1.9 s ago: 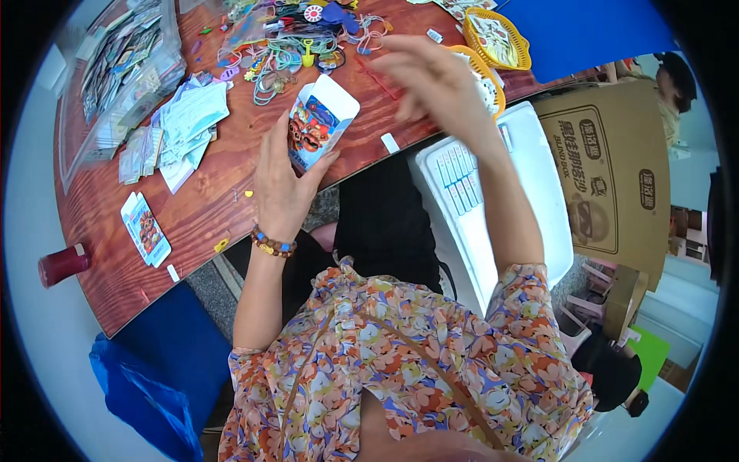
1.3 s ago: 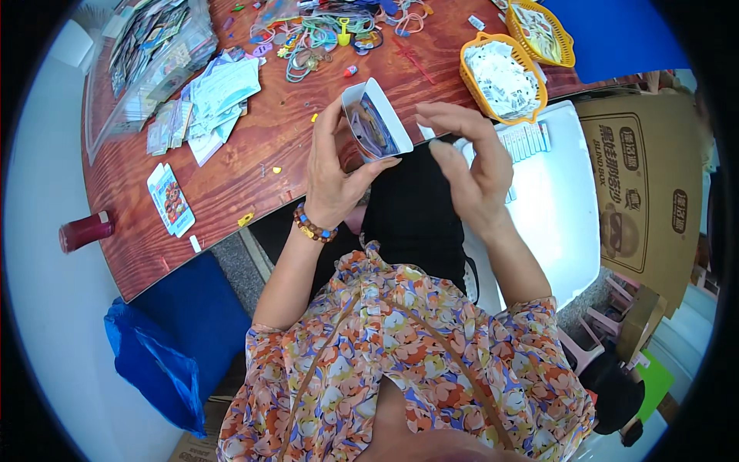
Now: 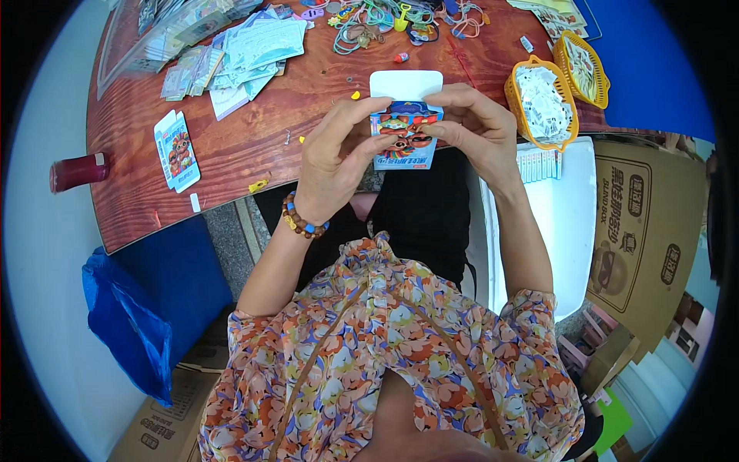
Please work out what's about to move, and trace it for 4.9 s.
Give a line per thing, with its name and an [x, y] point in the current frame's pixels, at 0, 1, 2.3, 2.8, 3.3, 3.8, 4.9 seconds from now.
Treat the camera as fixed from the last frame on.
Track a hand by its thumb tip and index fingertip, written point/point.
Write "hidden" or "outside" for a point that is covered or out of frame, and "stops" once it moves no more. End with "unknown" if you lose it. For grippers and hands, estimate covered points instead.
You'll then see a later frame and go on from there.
blue cartoon-printed box: [405, 133] [398, 154] [405, 166] [406, 162] [410, 162] [421, 176] [514, 196]
left hand: [389, 142]/[385, 104] [389, 146]/[382, 114] [396, 148]/[400, 114] [393, 145]/[399, 115] [396, 143]/[396, 124] [416, 165]/[422, 139] [393, 190]/[397, 162]
right hand: [432, 131]/[426, 102] [425, 127]/[411, 115] [426, 147]/[415, 123] [438, 151]/[427, 132] [437, 151]/[431, 122] [446, 160]/[438, 146] [517, 195]/[518, 191]

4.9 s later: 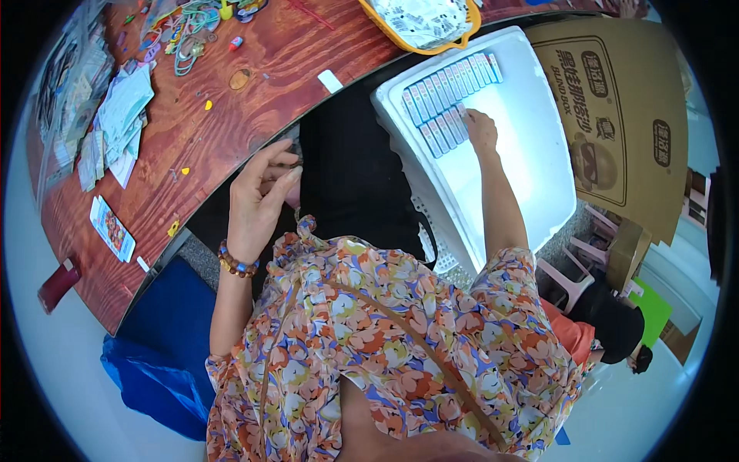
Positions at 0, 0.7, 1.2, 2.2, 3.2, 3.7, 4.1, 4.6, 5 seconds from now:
blue cartoon-printed box: [112, 228] [103, 222] [120, 220] [132, 151] [129, 163] [124, 174] [146, 166] [171, 148] [187, 145]
left hand: [293, 174]/[289, 143] [127, 199]/[93, 213] [123, 222]/[92, 234] [166, 169]/[122, 153] [139, 169]/[112, 142] [146, 182]/[101, 150] [157, 168]/[130, 136] [186, 144]/[158, 109] [195, 139]/[163, 102]
right hand: [466, 116]/[467, 112] [475, 112]/[475, 99] [335, 121]/[317, 103] [155, 110]/[154, 89] [152, 113]/[147, 100] [146, 124]/[141, 119] [162, 113]/[156, 107] [169, 76]/[168, 77] [196, 76]/[187, 77]

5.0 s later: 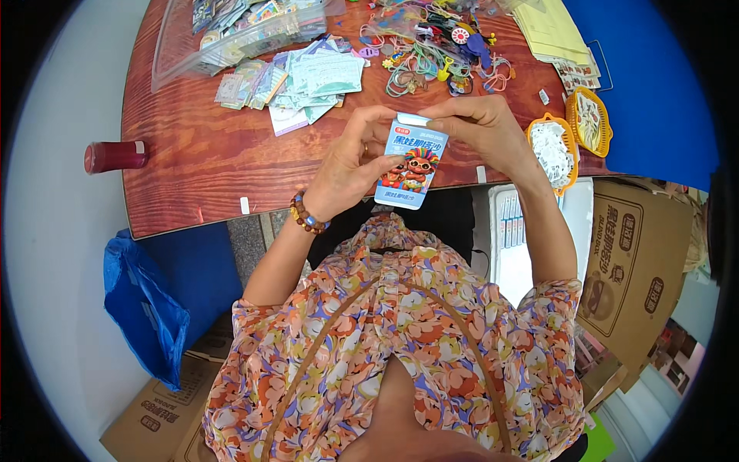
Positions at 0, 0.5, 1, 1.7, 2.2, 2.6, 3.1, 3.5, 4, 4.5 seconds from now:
left hand: [400, 158]/[392, 114] [405, 158]/[396, 103] [408, 161]/[397, 102] [397, 166]/[393, 111] [394, 162]/[392, 113] [401, 161]/[393, 113] [400, 161]/[402, 126] [395, 147]/[394, 117] [396, 149]/[404, 119] [396, 150]/[403, 128]
right hand: [433, 123]/[421, 114] [435, 139]/[424, 119] [420, 142]/[409, 121] [415, 150]/[402, 130] [428, 149]/[420, 130] [431, 150]/[421, 135] [432, 151]/[422, 136] [430, 145]/[420, 129] [422, 140]/[412, 123] [416, 144]/[412, 134]

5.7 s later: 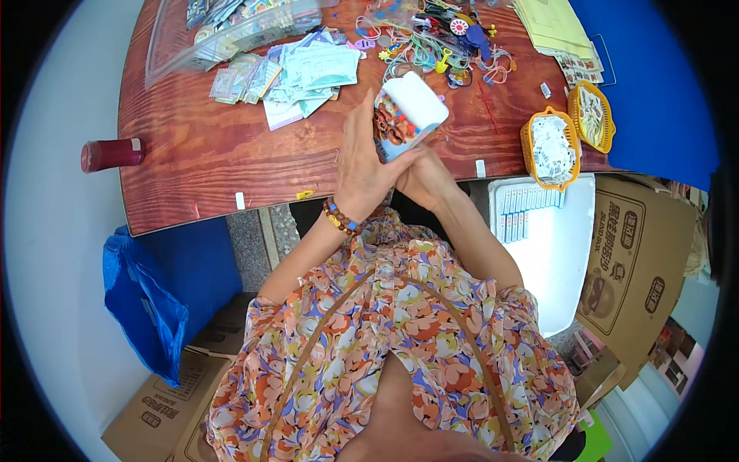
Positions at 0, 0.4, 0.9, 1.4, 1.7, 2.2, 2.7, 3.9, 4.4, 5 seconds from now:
blue cartoon-printed box: [405, 119] [360, 132] [350, 146] [316, 150] [332, 147] [332, 131] [362, 125] [366, 119] [342, 99] [352, 95]
pale blue and yellow card: [329, 68] [329, 68] [329, 68] [323, 64] [324, 68] [355, 98] [388, 115] hidden hidden hidden
small clear bag of colorful pieces: hidden hidden hidden hidden hidden hidden hidden [380, 14] [383, 21] [394, 87]
left hand: [419, 157]/[372, 92] [368, 160]/[336, 113] [359, 171]/[322, 127] [334, 174]/[289, 135] [349, 172]/[303, 129] [347, 152]/[307, 113] [370, 149]/[335, 95] [374, 148]/[336, 99] [361, 142]/[322, 83] [369, 139]/[353, 71]
right hand: [395, 140]/[375, 133] [448, 110]/[444, 104] [407, 59]/[409, 57] [354, 73]/[345, 66] [357, 73]/[350, 67] [395, 65]/[385, 53] [395, 90]/[390, 84] [388, 16]/[389, 1] outside [388, 73]/[375, 71]

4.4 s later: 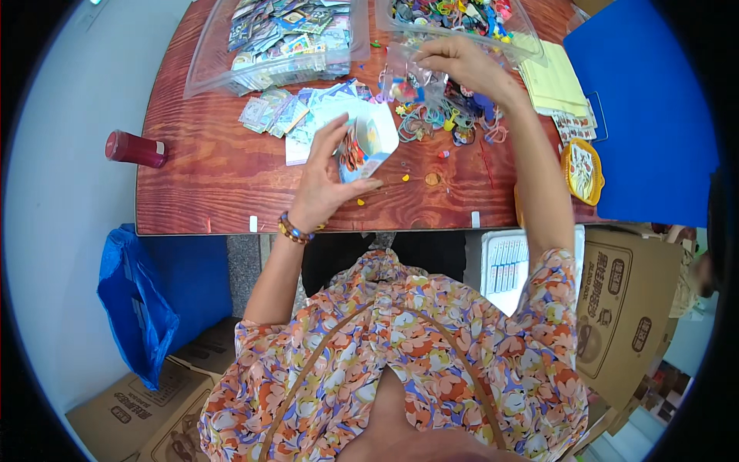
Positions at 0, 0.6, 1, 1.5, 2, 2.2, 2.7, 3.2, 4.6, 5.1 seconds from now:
blue cartoon-printed box: [366, 144] [378, 142] [356, 146] [379, 157] [391, 152] [396, 152] [392, 155] [396, 161] [357, 174] [365, 171]
small clear bag of colorful pieces: [410, 79] [413, 140] [420, 145] [417, 143] [454, 115] [422, 140] [414, 138] [413, 141] hidden hidden
left hand: [377, 185]/[351, 127] [388, 182]/[381, 121] [359, 179]/[368, 127] [392, 190]/[388, 138] [398, 182]/[375, 131] [401, 179]/[377, 130] [397, 182]/[377, 133] [400, 185]/[381, 137] [366, 198]/[338, 156] [372, 198]/[344, 156]
right hand: [423, 59]/[419, 60] [410, 127]/[398, 123] [428, 129]/[415, 129] [431, 146]/[412, 130] [469, 117]/[462, 106] [444, 135]/[440, 122] [419, 150]/[421, 134] [414, 146]/[415, 138] [404, 89]/[411, 83] [402, 100]/[411, 94]

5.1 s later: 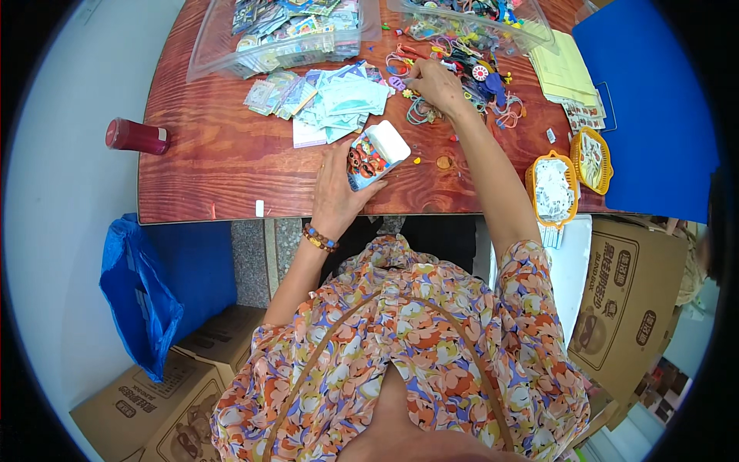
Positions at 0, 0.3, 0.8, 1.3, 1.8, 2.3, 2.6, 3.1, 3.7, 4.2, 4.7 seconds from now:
blue cartoon-printed box: [374, 156] [381, 156] [419, 149] [434, 151] [479, 188] [488, 190] [484, 189] [480, 191] [481, 189] [481, 189] [493, 189]
small trinket on a cord: [409, 76] [418, 82] [428, 117] hidden hidden hidden hidden hidden hidden hidden hidden
left hand: [381, 183]/[353, 140] [388, 183]/[360, 139] [425, 175]/[404, 127] [439, 180]/[420, 132] [470, 213]/[473, 162] [476, 214]/[482, 164] [473, 214]/[479, 163] [468, 214]/[473, 163] [469, 213]/[474, 162] [470, 213]/[475, 163] [480, 212]/[488, 162]
right hand: [411, 84]/[420, 78] [423, 79]/[427, 77] [435, 123]/[433, 124] [480, 156]/[475, 141] [548, 188]/[553, 186] [554, 191]/[556, 190] [553, 192]/[556, 191] [559, 190]/[560, 189] [555, 194]/[556, 194] [551, 196]/[549, 194] [564, 191]/[562, 191]

